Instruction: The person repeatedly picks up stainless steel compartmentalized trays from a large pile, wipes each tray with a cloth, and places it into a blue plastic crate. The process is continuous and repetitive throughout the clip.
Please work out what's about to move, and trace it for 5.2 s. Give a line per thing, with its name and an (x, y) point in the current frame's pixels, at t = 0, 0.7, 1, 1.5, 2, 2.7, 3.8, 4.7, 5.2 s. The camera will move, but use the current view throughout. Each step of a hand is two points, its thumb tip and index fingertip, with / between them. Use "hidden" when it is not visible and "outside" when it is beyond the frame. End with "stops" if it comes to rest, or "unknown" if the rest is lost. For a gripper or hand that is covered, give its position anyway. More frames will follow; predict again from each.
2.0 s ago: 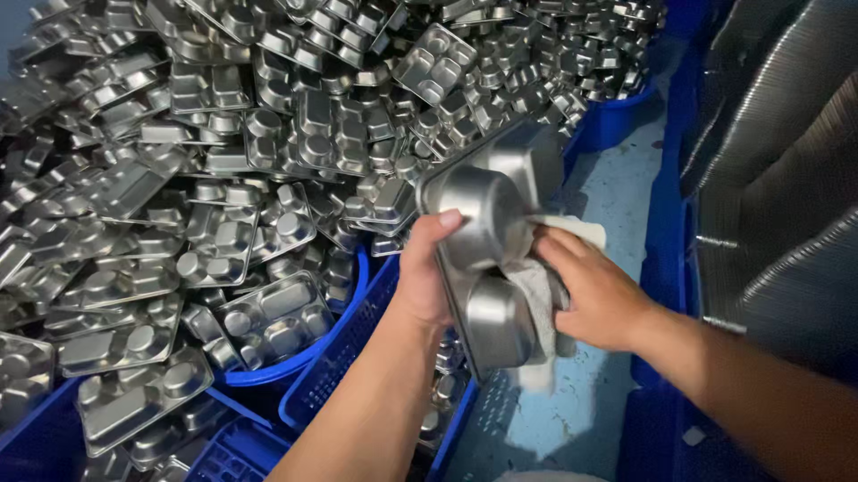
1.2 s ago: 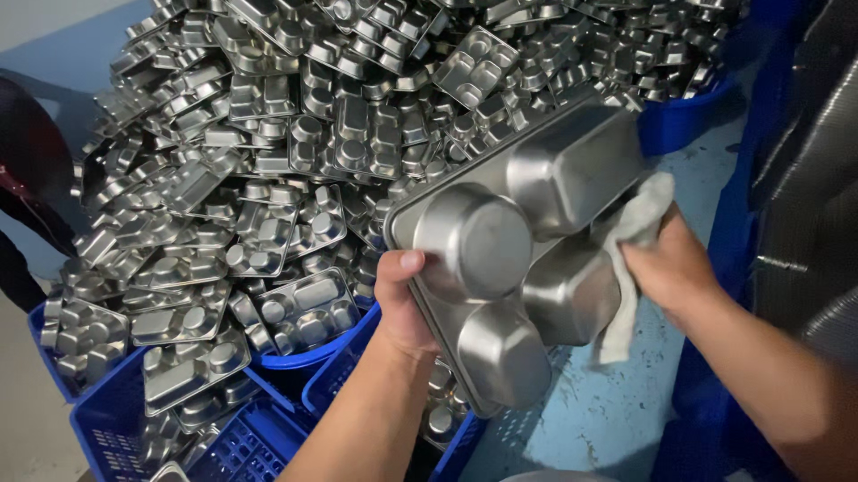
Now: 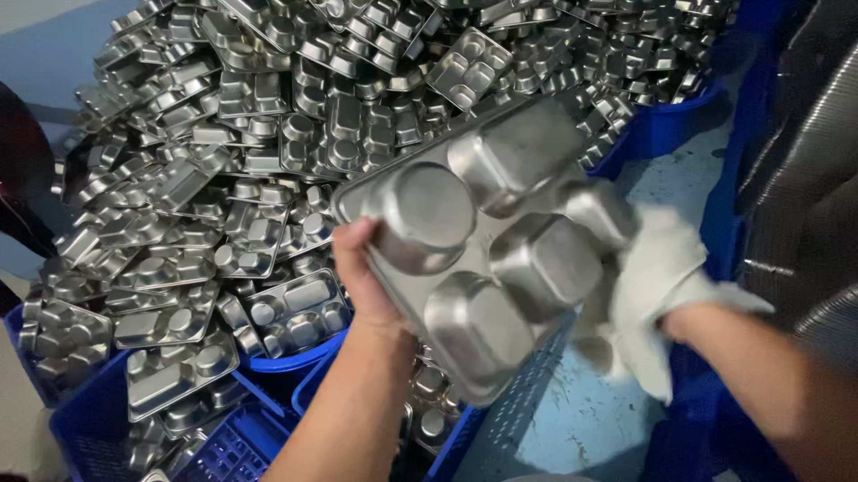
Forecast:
stainless steel compartment tray: (483, 241) (543, 202) (517, 196) (557, 249) (536, 258) (413, 274) outside stops
stainless steel compartment tray: hidden hidden hidden hidden hidden hidden (448, 320) (448, 320) (422, 345)
white wiping cloth: (657, 295) (639, 236) (600, 317) (519, 255) (563, 287) (471, 338) (342, 438) (477, 324) (539, 357)
left hand: (366, 219)/(423, 188) (543, 322)/(505, 185) (424, 218)/(449, 200) (432, 200)/(477, 199) (433, 218)/(468, 214) (333, 302)/(355, 283) (301, 430)/(321, 402) (507, 344)/(509, 333) (429, 363)/(431, 367)
right hand: (652, 228)/(617, 233) (605, 220)/(593, 220) (597, 247)/(600, 251) (483, 302)/(487, 232) (553, 247)/(521, 232) (476, 382)/(441, 364) (341, 424)/(332, 387) (492, 324)/(483, 334) (551, 355)/(540, 352)

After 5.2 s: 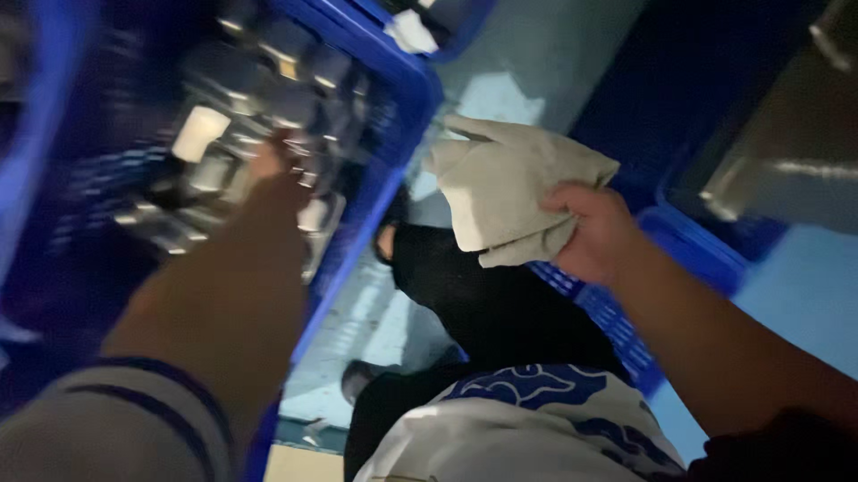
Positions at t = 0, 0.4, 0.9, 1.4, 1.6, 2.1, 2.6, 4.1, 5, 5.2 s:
stainless steel compartment tray: (268, 94) (248, 127) (388, 90) hidden hidden hidden hidden hidden hidden hidden
white wiping cloth: (516, 187) (487, 220) (484, 211) hidden hidden hidden hidden hidden hidden hidden
left hand: (291, 132)/(301, 134) (294, 168)/(287, 154) (413, 182)/(412, 143) unknown
right hand: (548, 198)/(519, 167) (524, 230)/(505, 204) (512, 226)/(455, 168) unknown

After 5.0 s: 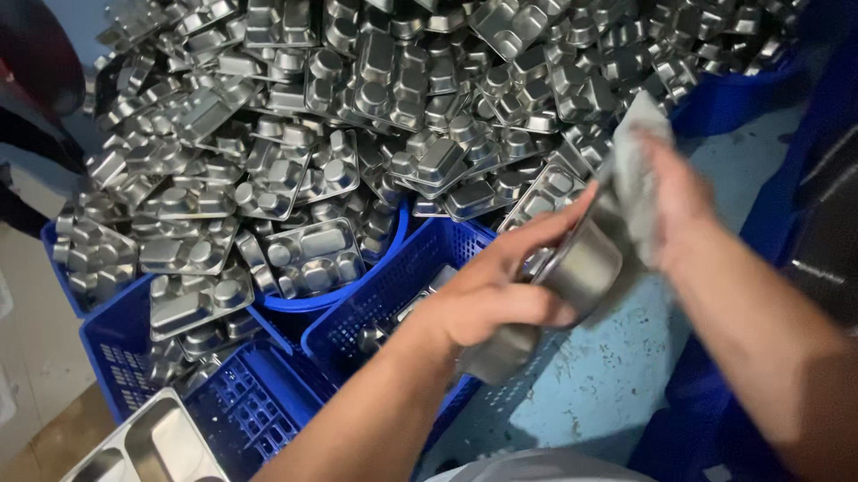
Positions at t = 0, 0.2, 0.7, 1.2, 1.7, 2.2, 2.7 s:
stainless steel compartment tray: (563, 261) (541, 259) (473, 170) (529, 172) (484, 209) (555, 273) (542, 228)
white wiping cloth: (639, 174) (663, 211) (565, 303) (613, 222) (592, 282) (527, 285) (602, 153)
left hand: (551, 319)/(589, 196) (475, 259)/(537, 205) (376, 155)/(421, 119) (547, 320)/(604, 212) (414, 218)/(436, 203) (497, 231)/(490, 210) (447, 210)/(481, 192)
right hand: (652, 131)/(625, 143) (714, 94)/(671, 106) (666, 122)/(593, 130) (623, 162)/(586, 172) (561, 265)/(573, 259) (516, 344)/(498, 278) (597, 140)/(590, 82)

